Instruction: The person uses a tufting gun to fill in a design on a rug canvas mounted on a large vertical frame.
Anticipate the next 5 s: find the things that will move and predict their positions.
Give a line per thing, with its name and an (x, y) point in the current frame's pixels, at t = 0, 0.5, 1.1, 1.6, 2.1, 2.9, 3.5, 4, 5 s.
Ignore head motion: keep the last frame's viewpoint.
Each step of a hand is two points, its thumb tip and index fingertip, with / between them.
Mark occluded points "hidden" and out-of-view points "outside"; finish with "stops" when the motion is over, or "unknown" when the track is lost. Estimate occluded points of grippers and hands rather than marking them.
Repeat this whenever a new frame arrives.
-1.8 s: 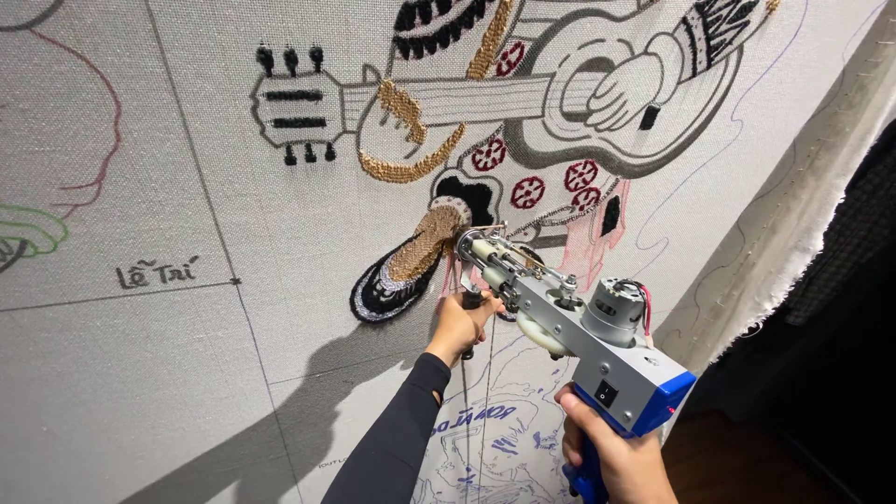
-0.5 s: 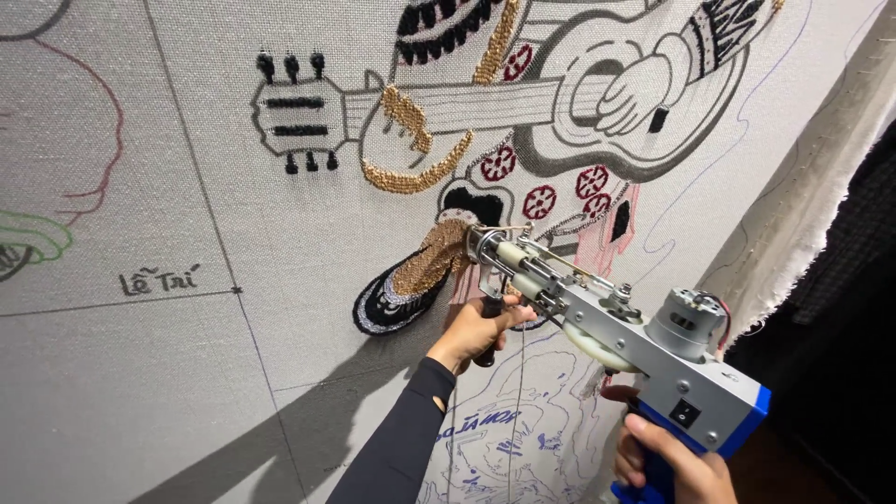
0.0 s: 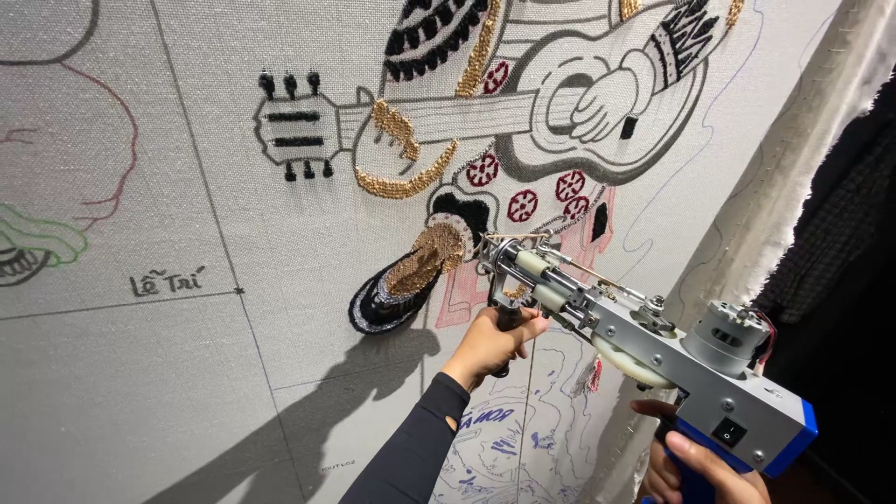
silver and blue tufting gun: (655, 356) (666, 362) (658, 367) (657, 368) (660, 369) (659, 374) (659, 374) (641, 363) (611, 344)
left hand: (543, 322)/(540, 321) (465, 258)/(454, 250) (459, 261)/(453, 255) (461, 269)/(449, 259) (464, 291)/(457, 288) (464, 252)/(454, 247) (453, 276)/(449, 278) (498, 316)/(491, 307) (527, 328)/(518, 320)
right hand: (675, 437)/(654, 412) (687, 443)/(662, 417) (683, 447)/(660, 424) (679, 447)/(658, 427) (682, 449)/(662, 429) (681, 453)/(662, 434) (677, 452)/(656, 432) (661, 439)/(640, 419) (628, 415)/(619, 404)

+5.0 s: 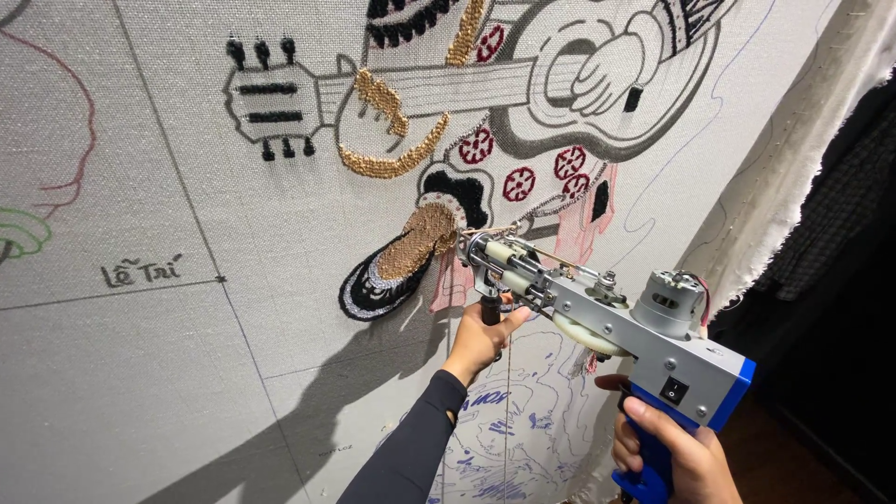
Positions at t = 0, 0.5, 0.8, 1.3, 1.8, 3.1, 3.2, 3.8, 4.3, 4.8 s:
silver and blue tufting gun: (613, 328) (576, 312) (561, 307) (557, 302) (563, 299) (434, 381) (423, 387) (414, 393) (408, 398) (398, 406)
left hand: (525, 312)/(516, 303) (501, 290)/(493, 288) (491, 283)/(485, 288) (487, 278)/(486, 277) (490, 272)/(485, 272) (363, 400)/(365, 412) (349, 409)/(351, 423) (339, 417)/(343, 439) (339, 424)/(344, 436) (333, 441)/(336, 449)
right hand: (632, 401)/(621, 389) (573, 380)/(566, 368) (556, 373)/(552, 365) (552, 370)/(549, 366) (558, 366)/(554, 360) (513, 267)/(502, 273) (463, 263)/(471, 265) (464, 257)/(472, 258) (457, 252)/(462, 249) (473, 257)/(479, 257)

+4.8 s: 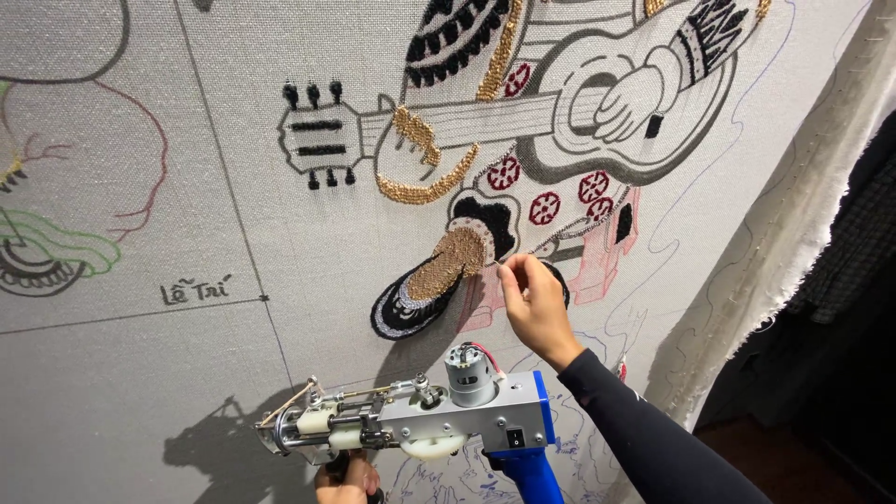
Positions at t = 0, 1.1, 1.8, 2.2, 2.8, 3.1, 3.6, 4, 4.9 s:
silver and blue tufting gun: (426, 419) (657, 361) (664, 347) (660, 344) (628, 333) (595, 326) (585, 324) (594, 314) (629, 366)
left hand: (363, 452)/(366, 459) (541, 340)/(543, 345) (554, 327)/(558, 333) (552, 329)/(559, 333) (544, 311)/(541, 313) (527, 300)/(525, 299) (521, 293)/(519, 291) (521, 287)/(517, 282) (518, 348)/(521, 347)
right hand: (502, 272)/(507, 273) (686, 431)/(668, 421) (686, 417)/(671, 407) (682, 412)/(667, 408) (644, 399)/(645, 400) (604, 389)/(609, 393) (586, 379)/(596, 394) (591, 372)/(599, 385) (747, 433)/(657, 397)

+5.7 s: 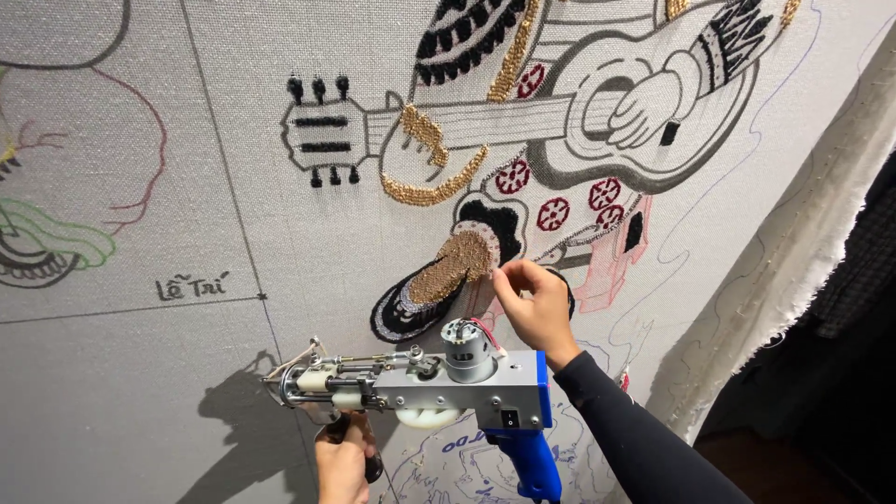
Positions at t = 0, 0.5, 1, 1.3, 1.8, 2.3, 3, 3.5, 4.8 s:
silver and blue tufting gun: (428, 391) (448, 406) (501, 391) (593, 385) (685, 381) (676, 375) (665, 368) (624, 349) (611, 336)
left hand: (362, 415)/(365, 416) (380, 414)/(381, 433) (414, 397)/(418, 410) (485, 371)/(489, 365) (568, 339)/(568, 339) (566, 342)/(563, 347) (563, 341)/(557, 345) (541, 320)/(534, 318) (531, 302)/(525, 300)
right hand: (495, 273)/(499, 277) (474, 290)/(491, 249) (641, 388)/(556, 397) (653, 456)/(622, 439) (702, 457)/(690, 443) (694, 447)/(685, 440) (685, 440)/(678, 435) (627, 416)/(630, 404) (601, 398)/(609, 404)

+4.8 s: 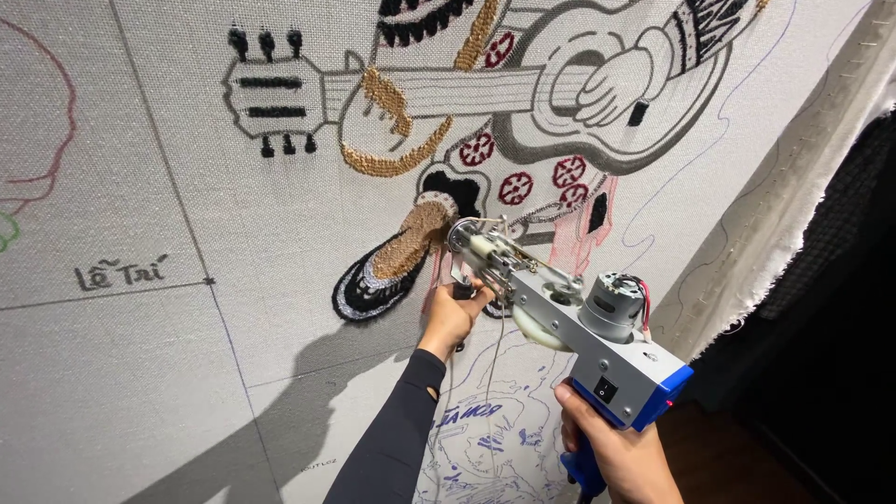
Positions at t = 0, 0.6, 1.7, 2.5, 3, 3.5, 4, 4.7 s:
silver and blue tufting gun: (571, 328) (556, 332) (628, 384) (410, 391) (415, 399) (414, 406) (418, 405) (420, 411)
left hand: (492, 292)/(486, 291) (488, 291)/(482, 303) (505, 347)/(507, 346) (328, 419)/(332, 434) (332, 421)/(333, 443) (332, 422)/(331, 453) (337, 424)/(337, 455) (335, 430)/(336, 456)
right hand: (561, 393)/(569, 399) (551, 402)/(562, 400) (670, 454)/(641, 424) (448, 259)/(453, 254) (464, 274)/(469, 275) (454, 271)/(466, 256) (464, 280)/(471, 275) (451, 260)/(458, 259)

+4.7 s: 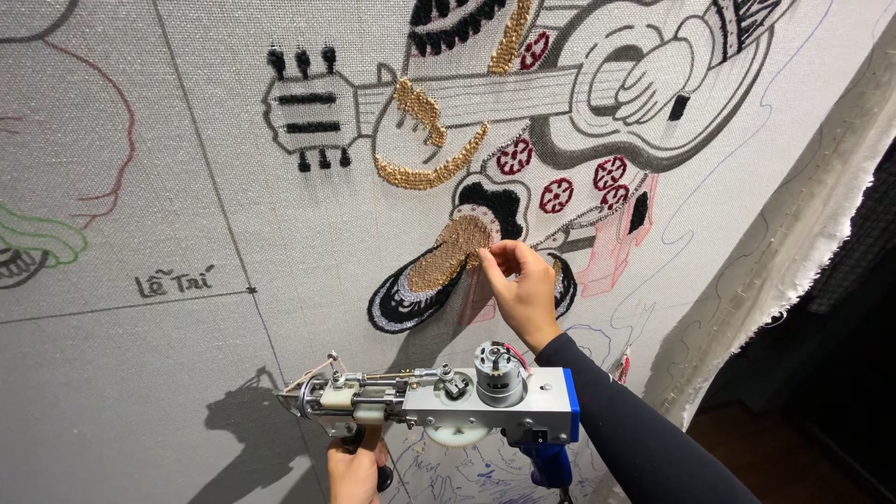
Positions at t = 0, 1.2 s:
right hand: (486, 255)/(493, 254) (503, 265)/(509, 261)

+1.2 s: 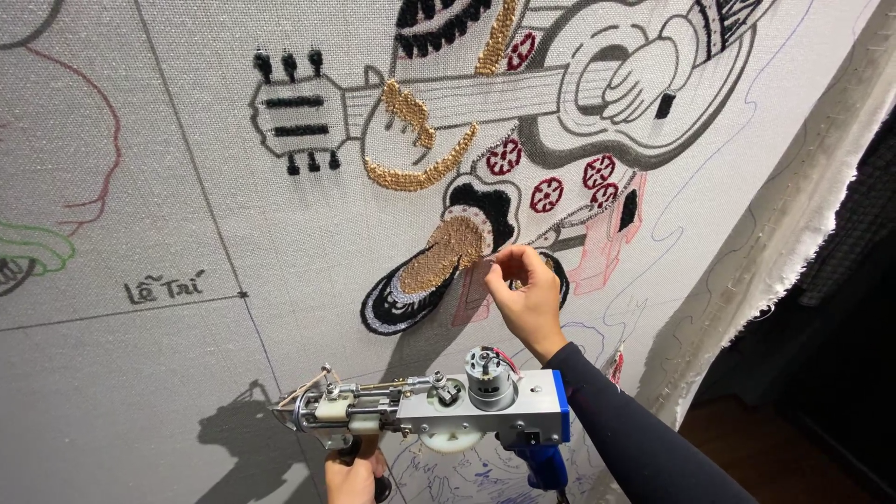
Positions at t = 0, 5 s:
silver and blue tufting gun: (448, 412) (469, 430)
left hand: (372, 432)/(372, 454) (387, 445)/(387, 464)
right hand: (495, 267)/(501, 263) (543, 327)/(540, 318)

